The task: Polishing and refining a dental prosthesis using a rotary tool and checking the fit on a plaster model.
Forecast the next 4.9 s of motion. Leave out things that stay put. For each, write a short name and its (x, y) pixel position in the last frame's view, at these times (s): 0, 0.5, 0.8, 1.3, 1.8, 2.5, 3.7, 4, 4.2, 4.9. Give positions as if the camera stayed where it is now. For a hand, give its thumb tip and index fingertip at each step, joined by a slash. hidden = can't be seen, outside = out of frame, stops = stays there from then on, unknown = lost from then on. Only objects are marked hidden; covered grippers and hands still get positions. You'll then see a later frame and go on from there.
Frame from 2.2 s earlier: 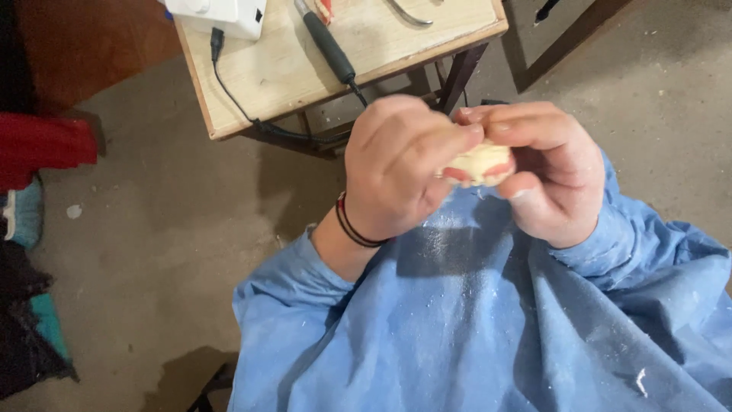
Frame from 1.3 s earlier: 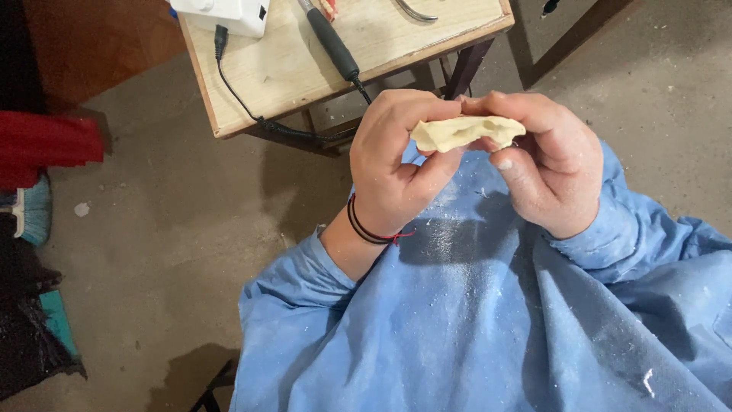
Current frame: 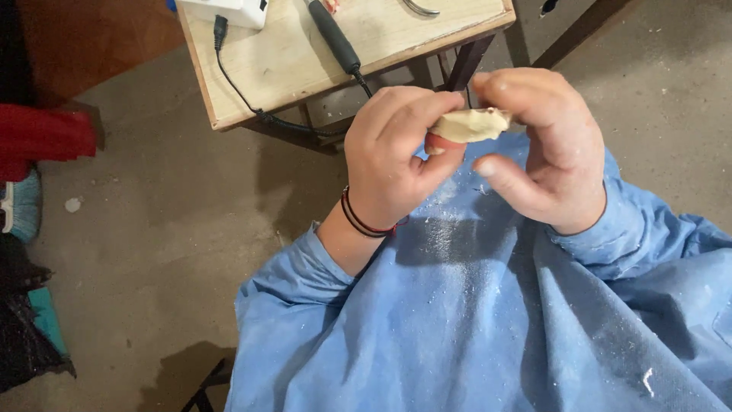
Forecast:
cream plaster dental model: (471, 124) (471, 150) (472, 150) (482, 146) (474, 156) (475, 152) (475, 127) (485, 138) (488, 136) (474, 138)
pink upper denture: (444, 143) (457, 164) (459, 163) (464, 176) (470, 185) (464, 177) (467, 150) (464, 159) (470, 154) (440, 140)
left hand: (434, 126)/(457, 100) (474, 154)/(462, 111) (473, 152)/(467, 113) (462, 170)/(462, 132) (457, 179)/(468, 142) (455, 164)/(461, 135) (458, 137)/(456, 112) (470, 146)/(465, 124) (476, 145)/(467, 122) (444, 140)/(434, 92)
right hand: (483, 165)/(491, 92) (460, 160)/(471, 136) (464, 158)/(475, 136) (489, 195)/(502, 133) (488, 191)/(488, 156) (503, 178)/(490, 149) (501, 139)/(494, 103) (480, 161)/(492, 100) (484, 151)/(486, 109) (500, 129)/(486, 99)

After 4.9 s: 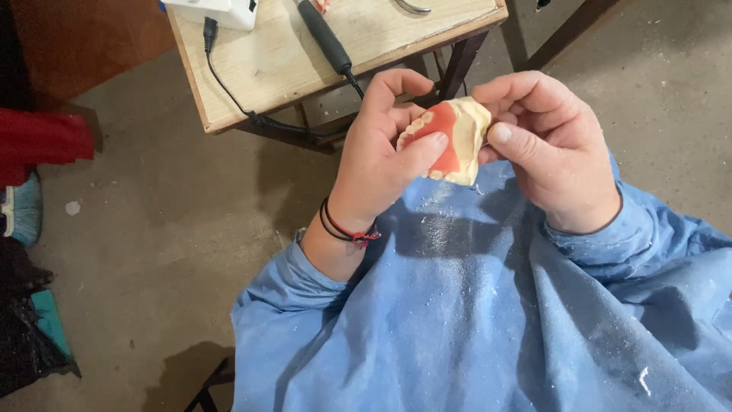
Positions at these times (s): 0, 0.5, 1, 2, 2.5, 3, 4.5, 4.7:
cream plaster dental model: (467, 137) (459, 156) (448, 165) (459, 136) (464, 138) (472, 164) (464, 150) (465, 145)
pink upper denture: (432, 140) (429, 144) (429, 137) (469, 162) (472, 165) (487, 190) (484, 198) (491, 189)
left hand: (436, 140)/(426, 92) (428, 134)/(429, 98) (437, 135)/(435, 101) (442, 163)/(446, 125) (444, 161)/(451, 127) (447, 186)/(464, 148) (465, 172)/(471, 161) (473, 163)/(477, 148)
right hand: (493, 128)/(479, 97) (480, 154)/(484, 129) (471, 185)/(490, 158) (477, 136)/(479, 110) (471, 157)/(481, 109) (495, 210)/(484, 150) (497, 205)/(497, 173) (503, 206)/(493, 158)

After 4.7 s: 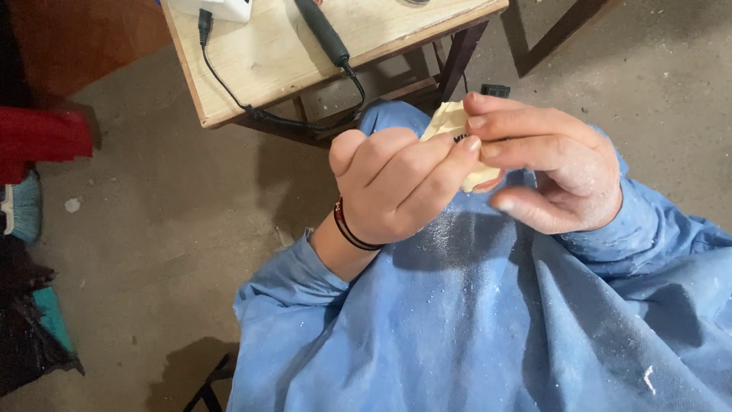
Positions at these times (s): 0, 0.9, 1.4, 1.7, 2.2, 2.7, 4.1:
cream plaster dental model: (461, 140) (489, 162) (468, 145) (460, 119) (464, 138) stops
pink upper denture: (487, 184) (485, 176) (470, 157) (467, 143) hidden hidden (451, 138)
left hand: (469, 158)/(473, 143) (488, 165)/(483, 141) (448, 134)/(453, 124) (421, 117)/(448, 106) (457, 104)/(444, 129) (448, 104)/(439, 103) (443, 108)/(443, 107)
right hand: (500, 201)/(490, 153) (507, 183)/(494, 140) (470, 172)/(470, 122) (466, 102)/(467, 71) (418, 128)/(411, 67) (416, 126)/(402, 69) (418, 134)/(392, 78)

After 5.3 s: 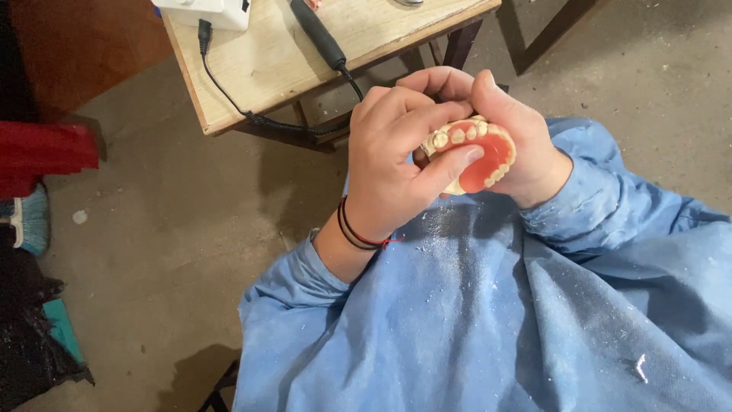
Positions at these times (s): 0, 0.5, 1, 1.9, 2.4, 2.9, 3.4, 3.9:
cream plaster dental model: (448, 137) (484, 145) (493, 138) (499, 100) (494, 109) (405, 49) outside outside
pink upper denture: (478, 157) (488, 168) (494, 162) (475, 146) (445, 152) (337, 113) (267, 53) (275, 44)
black rotary handpiece: (316, 30) (316, 30) (316, 30) (316, 30) (316, 30) (316, 30) (316, 30) outside
left hand: (473, 141)/(462, 111) (482, 149)/(477, 124) (491, 139)/(480, 114) (494, 163)/(480, 95) (460, 204)/(460, 104) (371, 145)/(339, 79) (263, 71)/(254, 39) (265, 65)/(262, 20)
right hand: (481, 79)/(404, 94) (503, 104)/(407, 100) (514, 106)/(409, 97) (536, 54)/(443, 88) (539, 42)/(442, 80) (410, 68)/(406, 26) outside (291, 25)/outside

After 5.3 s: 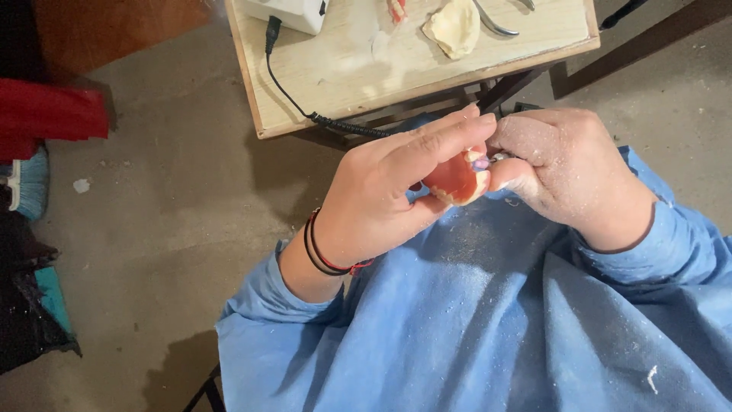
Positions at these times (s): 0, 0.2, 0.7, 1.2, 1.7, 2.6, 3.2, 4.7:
pink upper denture: (457, 179) (457, 179) (458, 184) (458, 187) (458, 189) (454, 186) (451, 188) (447, 165)
left hand: (440, 182)/(484, 130) (435, 185)/(483, 130) (444, 176)/(487, 139) (446, 185)/(488, 142) (461, 186)/(488, 142) (448, 182)/(482, 143) (428, 185)/(478, 146) (478, 201)/(457, 113)
right hand: (502, 184)/(502, 159) (500, 186)/(503, 163) (497, 191)/(490, 161) (498, 198)/(479, 157) (495, 197)/(510, 167) (490, 192)/(491, 167) (490, 196)/(497, 166) (484, 180)/(526, 163)

